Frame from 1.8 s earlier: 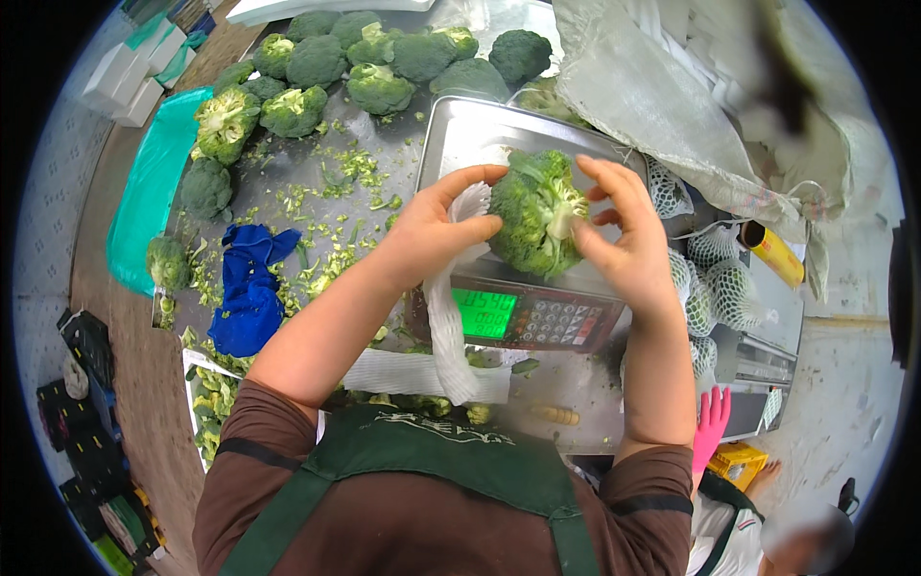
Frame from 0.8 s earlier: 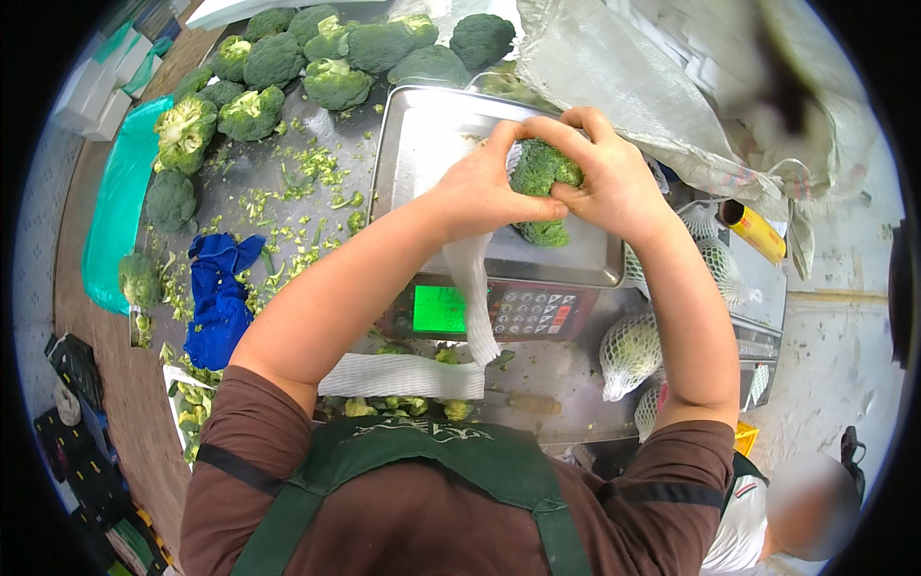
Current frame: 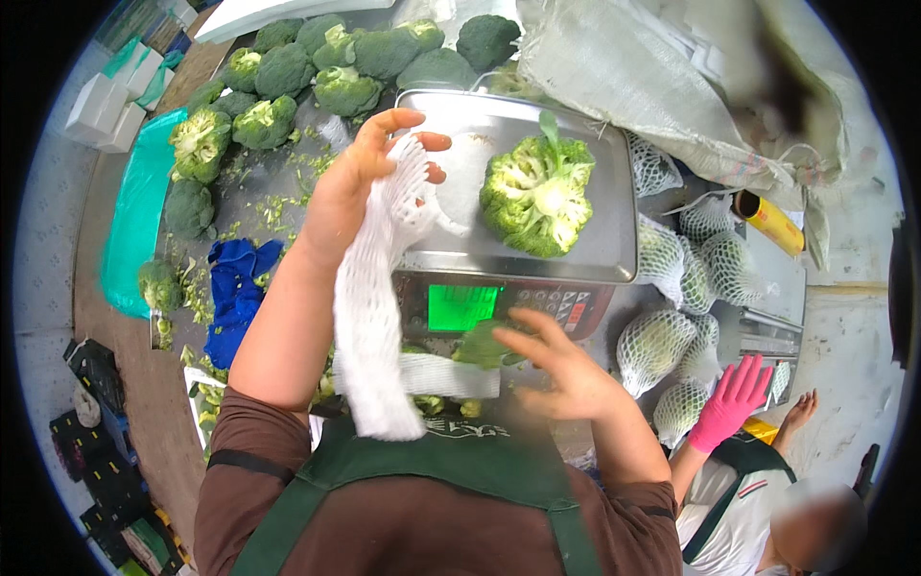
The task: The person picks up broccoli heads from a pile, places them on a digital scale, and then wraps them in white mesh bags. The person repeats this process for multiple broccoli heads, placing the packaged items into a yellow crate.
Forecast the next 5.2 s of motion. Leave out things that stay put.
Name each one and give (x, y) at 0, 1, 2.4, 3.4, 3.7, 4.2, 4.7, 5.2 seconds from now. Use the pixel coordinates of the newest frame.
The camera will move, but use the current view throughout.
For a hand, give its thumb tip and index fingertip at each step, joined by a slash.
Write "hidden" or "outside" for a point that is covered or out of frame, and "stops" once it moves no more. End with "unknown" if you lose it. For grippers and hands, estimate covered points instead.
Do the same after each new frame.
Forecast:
broccoli head with small leaf: (537, 194) (537, 194) (474, 314) (700, 308) (693, 319) (672, 306) hidden hidden
white foam mesh sleeve: (374, 288) (452, 408) (509, 341) (691, 299) (692, 313) (674, 311) hidden hidden
broccoli floret: (485, 346) hidden hidden (449, 384) stops
oblong pale broccoli head: (507, 85) (507, 85) (507, 85) (507, 85) (507, 85) (507, 85) (521, 88) (482, 55)
broad blue-green broccoli head: (436, 72) (436, 72) (436, 72) (436, 72) (436, 72) (436, 72) (384, 82) (334, 111)
small pale broccoli head: (423, 36) (423, 36) (423, 36) (423, 36) (423, 36) (423, 36) (423, 36) (410, 51)
small green broccoli head: (345, 91) (345, 91) (345, 91) (345, 91) (345, 91) (345, 91) (295, 106) hidden
round green broccoli head: (386, 52) (386, 52) (386, 52) (386, 52) (386, 52) (386, 52) (322, 53) (287, 78)
left hand: (404, 165)/(425, 121) (416, 287)/(450, 318) (447, 234)/(492, 246) (532, 353)/(569, 320) (351, 144)/(362, 132) (409, 81)/(449, 65) (357, 83)/(392, 66) (376, 71)/(397, 39)
right hand: (526, 383)/(516, 331) (470, 365)/(460, 336) (627, 345)/(562, 289) (713, 349)/(706, 309) (717, 353)/(749, 360) (668, 300)/(682, 278) (516, 85)/(515, 50) (504, 51)/(499, 29)

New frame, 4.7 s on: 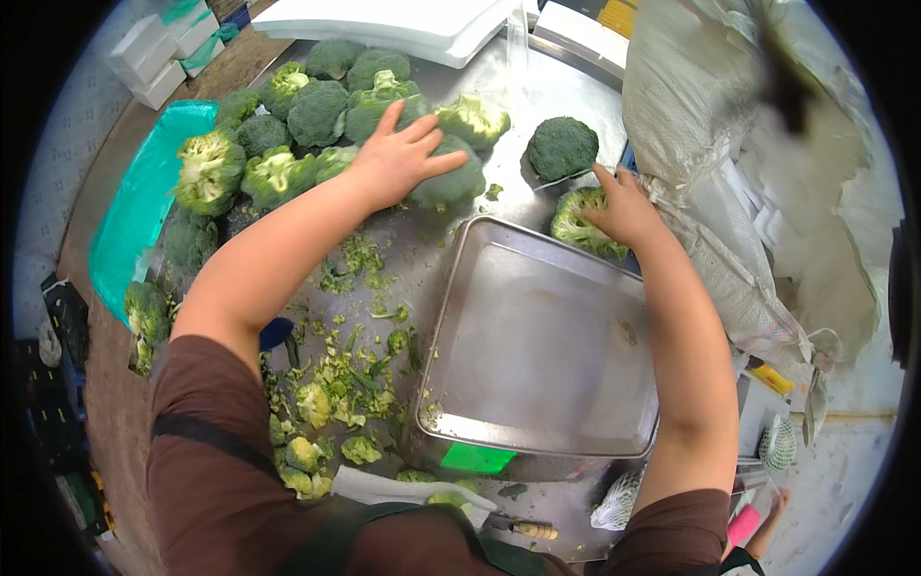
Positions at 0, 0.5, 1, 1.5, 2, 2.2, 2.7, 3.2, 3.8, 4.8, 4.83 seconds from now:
oblong pale broccoli head: (587, 222) (567, 185) (567, 355) (575, 376) (575, 376) (575, 376) (575, 376) (568, 369) (483, 468) (498, 457) (505, 455)
white foam mesh sleeve: (410, 492) (410, 492) (410, 492) (410, 492) (410, 492) (410, 492) (438, 491) (329, 401) (337, 450) stops
dark green broccoli head: (561, 148) (561, 148) (546, 149) (344, 130) (326, 170) stops
broad blue-green broccoli head: (445, 173) (380, 191) stops
small pale broccoli head: (472, 122) (475, 133) (449, 131) stops
small green broccoli head: (335, 164) hidden hidden hidden (292, 205) stops
round green broccoli head: (383, 111) (335, 129) (335, 129) hidden hidden hidden hidden hidden hidden hidden hidden
left hand: (413, 161)/(458, 155) (441, 159)/(473, 125) (529, 169)/(562, 130) (342, 163)/(344, 99) (366, 366)/(357, 292) (359, 421)/(357, 362) (414, 497)/(422, 470) (303, 426)/(294, 401) (464, 503)/(467, 397) (420, 464)/(510, 426) (437, 466)/(520, 427)
right hand: (582, 215)/(589, 170) (586, 179)/(589, 153) (615, 328)/(618, 309) (662, 439)/(675, 412) (640, 490)/(650, 470) (626, 487)/(636, 466) (596, 466)/(604, 454) (571, 425)/(599, 408) (506, 490)/(538, 468) (495, 546)/(585, 462) (482, 543)/(583, 464)

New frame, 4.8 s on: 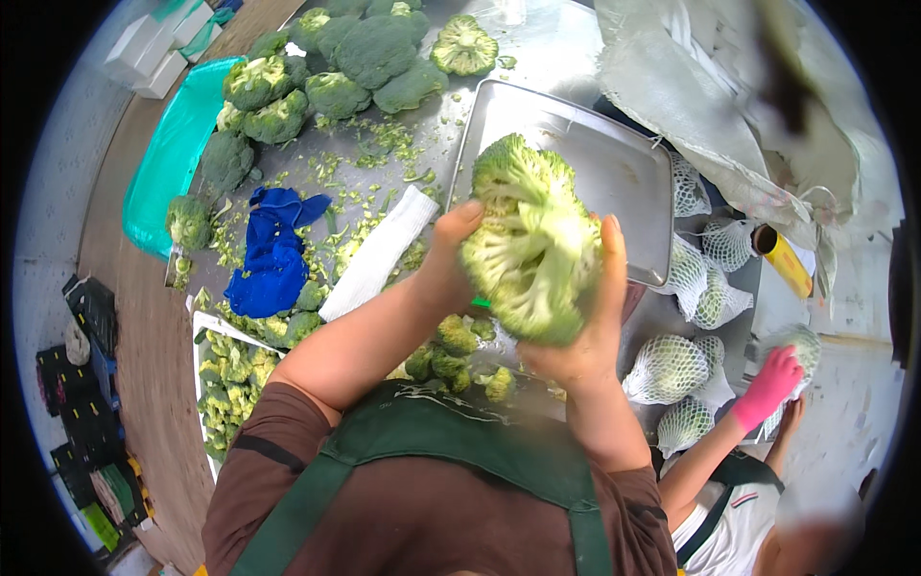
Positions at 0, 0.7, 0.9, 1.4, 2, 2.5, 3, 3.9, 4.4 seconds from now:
broccoli floret: (456, 336) (456, 336) (456, 336) (456, 336) (466, 339) (633, 230) (587, 228) (637, 228) (355, 323)
oblong pale broccoli head: (530, 242) (575, 197) (575, 197) (575, 197) (575, 197) (582, 185) (580, 178) (564, 211) (301, 355)
white foam mesh sleeve: (378, 253) (397, 270) (388, 279) (400, 339) (366, 321) (451, 312) (450, 309) (433, 308) (280, 473)
left hand: (469, 200)/(538, 194) (402, 253)/(398, 236) (397, 255)/(396, 243) (449, 270)/(458, 234) (385, 230)/(391, 203) (568, 254)/(568, 153) (567, 265)/(578, 169) (538, 203)/(536, 140) (273, 372)/(239, 326)
right hand: (513, 334)/(597, 225) (580, 273)/(633, 234) (574, 329)/(611, 292) (485, 300)/(492, 270) (490, 350)/(477, 300) (619, 235)/(656, 200) (591, 226)/(615, 186) (629, 237)/(656, 203) (353, 351)/(342, 284)

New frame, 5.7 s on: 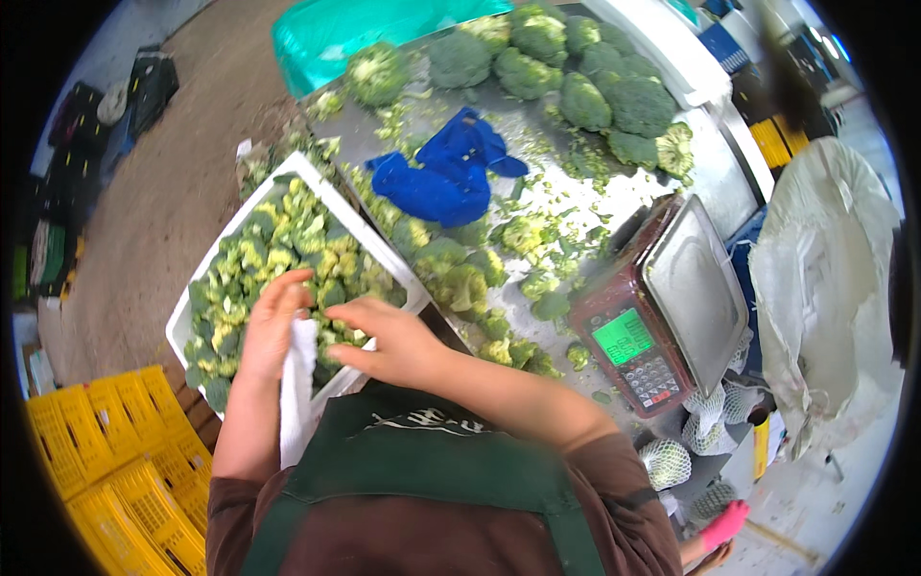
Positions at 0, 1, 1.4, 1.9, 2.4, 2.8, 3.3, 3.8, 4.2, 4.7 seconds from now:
white foam mesh sleeve: (298, 389) (402, 230) (563, 279) (544, 314) (563, 305) (626, 344) (537, 351) (628, 364) (706, 321) (712, 407)
dark green broccoli head: (640, 104) (718, 175) (712, 297) (696, 294) (724, 290) (759, 322) (759, 322) (759, 322) (745, 327) (746, 377)
left hand: (297, 287)/(308, 275) (422, 145)/(429, 146) (620, 253)/(642, 241) (626, 243)/(633, 250) (613, 269)/(618, 257) (652, 334)/(671, 303) (605, 289)/(602, 316) (619, 349)/(641, 320) (712, 264)/(702, 269) (737, 361)/(745, 343)
right hand: (337, 357)/(333, 313) (733, 195)/(741, 176) (685, 338)/(738, 321) (730, 310)/(742, 303) (691, 313)/(711, 293) (653, 350)/(680, 324) (630, 346)/(638, 322) (633, 386)/(653, 373) (729, 350)/(735, 340) (702, 431)/(703, 393)

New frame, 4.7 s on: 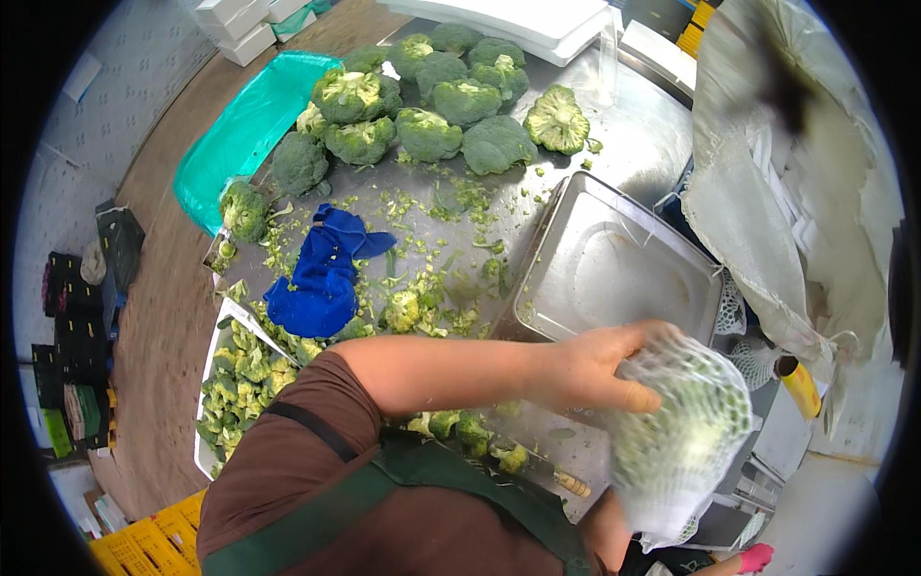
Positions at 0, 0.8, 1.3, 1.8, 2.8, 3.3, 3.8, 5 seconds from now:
broad blue-green broccoli head: (498, 144) (587, 162) (633, 322) (633, 322) (633, 322) (629, 306) (643, 307) (621, 307)
white foam mesh sleeve: hidden hidden (773, 158) (686, 327) (528, 415) (542, 380) (553, 379) (527, 485)
left hand: (656, 405)/(687, 356) (554, 149)/(538, 126) (622, 256)/(608, 231) (715, 316)/(737, 241) (528, 318)/(575, 267) (616, 331)/(647, 279) (638, 332)/(641, 263) (463, 481)/(512, 459)
right hand: (694, 441)/(683, 397) (798, 365)/(807, 352) (776, 160)/(779, 168) (766, 311)/(841, 276) (667, 373)/(675, 362) (651, 334)/(659, 305) (618, 400)/(632, 396) (535, 477)/(533, 443)

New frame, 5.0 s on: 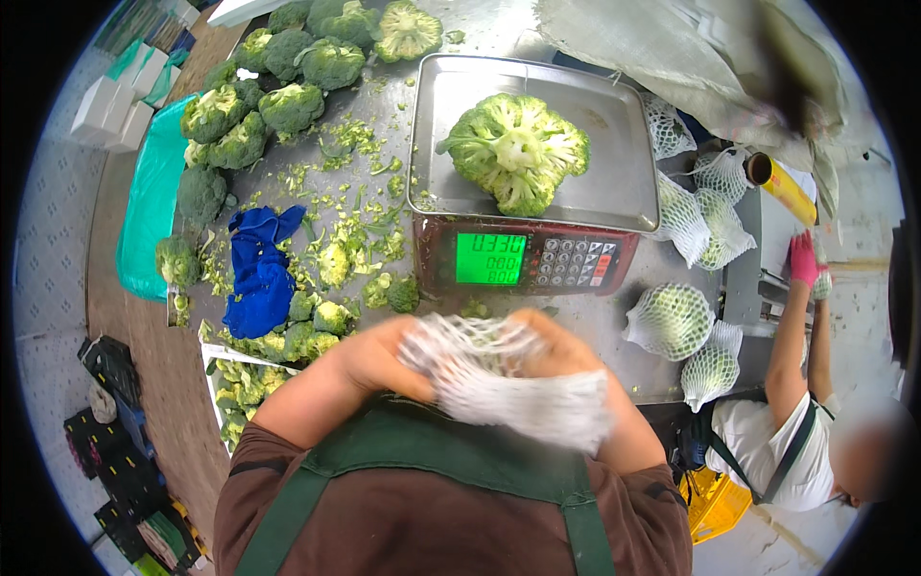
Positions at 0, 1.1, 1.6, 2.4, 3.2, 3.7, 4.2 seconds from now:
broad blue-green broccoli head: (515, 151) (537, 320) (742, 260) hidden hidden hidden hidden
white foam mesh sleeve: (504, 377) (526, 308) (738, 254) hidden hidden hidden hidden
broccoli head with pale stalks: (213, 114) (213, 114) (200, 122) (517, 145) (509, 143) stops
white foam mesh sleeve: hidden hidden hidden hidden hidden (647, 148) (350, 241)
left hand: (424, 397)/(473, 355) (487, 214)/(533, 219) (256, 94)/(215, 90) (471, 140)/(482, 106) (285, 116)/(292, 102) (440, 235)/(456, 117) (366, 161)/(359, 142)
right hand: (511, 366)/(495, 332) (653, 171)/(634, 153) (753, 283)/(743, 271) (693, 59)/(698, 44) outside (762, 143)/(783, 78) (580, 176)/(596, 158)

